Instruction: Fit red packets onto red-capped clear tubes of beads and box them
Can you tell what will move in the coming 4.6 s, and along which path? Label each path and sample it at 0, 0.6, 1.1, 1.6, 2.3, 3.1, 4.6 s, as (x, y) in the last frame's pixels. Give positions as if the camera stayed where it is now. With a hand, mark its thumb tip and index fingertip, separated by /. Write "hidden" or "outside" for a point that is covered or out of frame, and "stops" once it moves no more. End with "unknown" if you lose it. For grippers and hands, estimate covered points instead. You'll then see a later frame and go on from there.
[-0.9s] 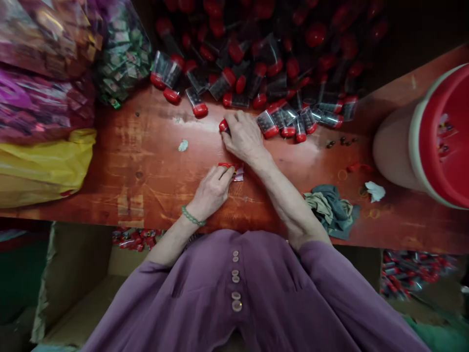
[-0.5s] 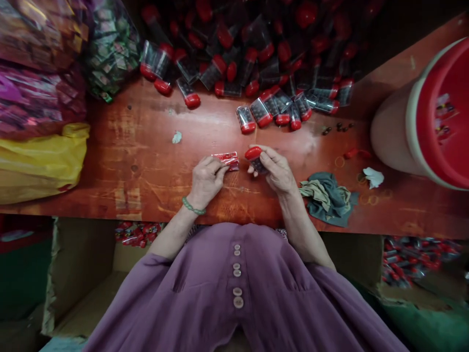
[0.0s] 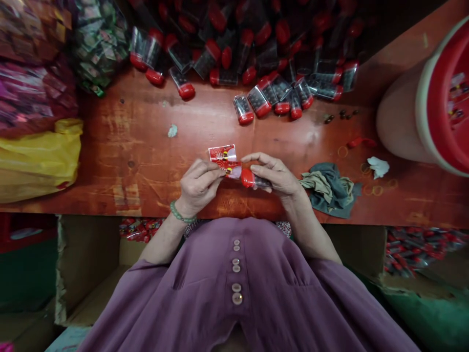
red-capped clear tube of beads: (255, 179) (250, 183) (246, 174) (233, 177) (230, 172) (231, 167) (227, 166)
red printed packet: (229, 170) (232, 183) (224, 169) (212, 168) (216, 155) (213, 151) (213, 150)
left hand: (222, 173)/(226, 175) (230, 184)/(239, 179) (221, 185)/(209, 164) (222, 170)/(222, 179) (221, 166)/(228, 169) (227, 166)/(227, 166) (225, 161)/(224, 162)
right hand: (249, 167)/(241, 162) (242, 171)/(234, 174) (242, 161)/(235, 166) (232, 166)/(224, 168) (237, 164)/(230, 161) (230, 175)/(227, 158) (226, 179)/(224, 152)

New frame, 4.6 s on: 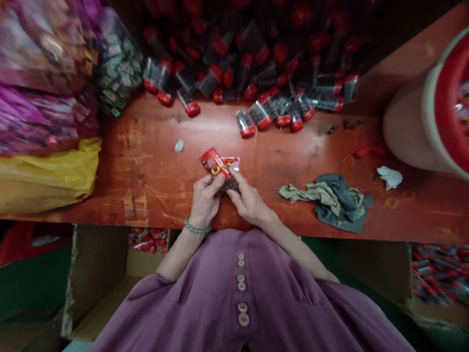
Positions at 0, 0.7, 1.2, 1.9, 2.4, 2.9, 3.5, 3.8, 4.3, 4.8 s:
red-capped clear tube of beads: (228, 180) (227, 177) (225, 177) (226, 179) (226, 173) (224, 171) (225, 173) (225, 176) (220, 176) (220, 174)
red printed packet: (215, 165) (212, 162) (213, 163) (213, 162) (214, 158) (210, 159) (210, 159) (211, 161) (200, 166) (197, 164)
left hand: (225, 176)/(225, 176) (228, 174)/(226, 172) (222, 174)/(224, 177) (224, 174)/(225, 172) (221, 167)/(226, 169) (223, 167)/(223, 165) (221, 167)/(224, 169) (221, 171)/(222, 168) (209, 169)/(213, 167) (207, 167)/(212, 171)
right hand: (228, 192)/(225, 166) (225, 191)/(223, 163) (225, 190)/(221, 164) (224, 189)/(223, 165) (228, 179)/(225, 160) (225, 183)/(222, 160) (223, 182)/(219, 159) (224, 183)/(219, 162) (225, 180)/(213, 165) (222, 182)/(218, 167)

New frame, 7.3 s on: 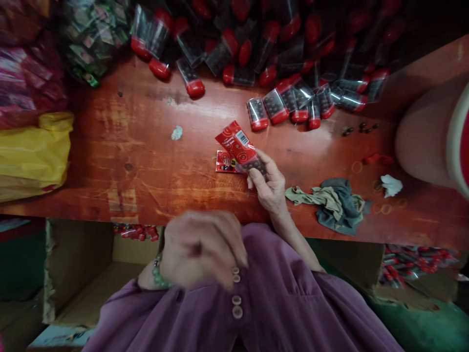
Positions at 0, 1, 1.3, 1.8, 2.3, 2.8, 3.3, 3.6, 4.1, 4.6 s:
red-capped clear tube of beads: (253, 164) (237, 173) (239, 176) (270, 172) (245, 168) (234, 171) (241, 172) (248, 174) (301, 172) (256, 171)
red printed packet: (237, 143) (211, 150) (213, 152) (210, 147) (214, 153) (214, 151) (221, 154) (225, 154) stops
left hand: (223, 240)/(218, 241) (226, 150)/(232, 156) (229, 159)/(228, 163) (217, 150)/(229, 157) (228, 159)/(232, 161) (224, 151)/(225, 160) (228, 149)/(230, 157) (230, 148)/(231, 158) (233, 146)/(235, 157) (232, 148)/(235, 155)
right hand: (252, 170)/(251, 151) (238, 179)/(233, 159) (238, 181)/(231, 162) (250, 181)/(260, 171) (236, 163)/(228, 157) (234, 165)/(226, 154) (235, 168)/(233, 159) (240, 168)/(239, 161) (277, 163)/(279, 158) (245, 165)/(240, 158)

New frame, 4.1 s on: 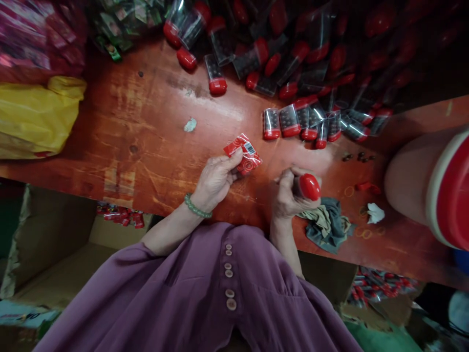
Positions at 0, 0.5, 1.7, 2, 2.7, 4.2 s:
red-capped clear tube of beads: (306, 187) (264, 177) (276, 165) (279, 166) (250, 189) (245, 182)
red printed packet: (243, 154) (240, 155) (236, 162) (234, 160) (221, 160) (219, 158)
left hand: (248, 149)/(246, 160) (246, 151)/(246, 158) (247, 165)/(244, 165) (242, 163)/(242, 165) (232, 162)/(234, 169) (228, 161)/(227, 170)
right hand: (285, 174)/(288, 169) (254, 170)/(252, 162) (249, 164)/(256, 164) (251, 163)/(257, 164) (246, 183)/(243, 177) (247, 174)/(243, 169)

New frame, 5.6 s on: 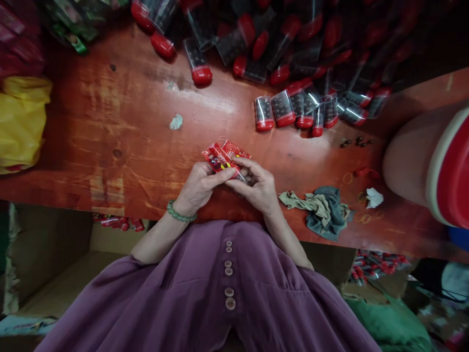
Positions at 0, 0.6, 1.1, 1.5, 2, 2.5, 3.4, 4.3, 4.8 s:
red-capped clear tube of beads: (236, 172) (236, 177) (236, 181) (231, 181) (166, 219) hidden hidden hidden hidden
red printed packet: (220, 159) (221, 154) (220, 160) (218, 171) (150, 217) hidden hidden hidden hidden
red-capped clear tube of beads: (331, 110) (331, 110) (331, 110) (331, 110) (331, 110) (331, 110) (331, 110) (272, 177) (275, 173)
left hand: (237, 170)/(237, 171) (231, 167)/(233, 167) (236, 175)/(235, 170) (231, 182)/(233, 177) (176, 226)/(180, 216) (183, 229)/(185, 206) (241, 177)/(261, 161) (234, 171)/(234, 170) (234, 165)/(235, 159)
right hand: (225, 182)/(228, 161) (233, 171)/(235, 163) (235, 190)/(234, 166) (232, 193)/(236, 177) (201, 232)/(213, 217) (312, 206)/(306, 199) (348, 133)/(345, 119) (274, 184)/(269, 171) (267, 177)/(270, 166)

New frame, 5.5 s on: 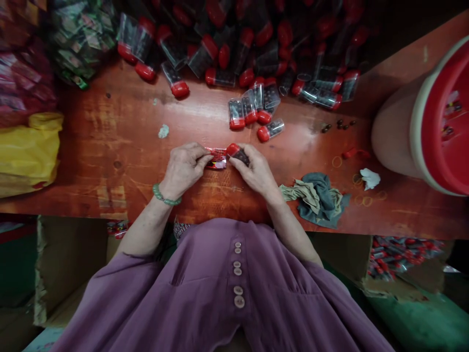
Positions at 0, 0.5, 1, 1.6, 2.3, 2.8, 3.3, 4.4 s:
red-capped clear tube of beads: (237, 154) (260, 160) (248, 165) (249, 169) (244, 167) (251, 170) (254, 171) (244, 189)
red printed packet: (215, 156) (215, 156) (228, 180) (229, 181) (235, 184) (224, 177) (225, 179) (229, 190)
left hand: (213, 155)/(212, 160) (218, 164)/(213, 172) (231, 177)/(225, 182) (238, 179)/(238, 186) (233, 178)/(236, 186) (234, 178)/(233, 187) (231, 180)/(230, 182) (235, 195)/(231, 198)
right hand: (230, 160)/(230, 151) (249, 171)/(252, 159) (229, 172)/(244, 164) (230, 178)/(242, 168) (237, 175)/(237, 172) (230, 173)/(243, 170) (251, 180)/(245, 170) (245, 192)/(235, 187)

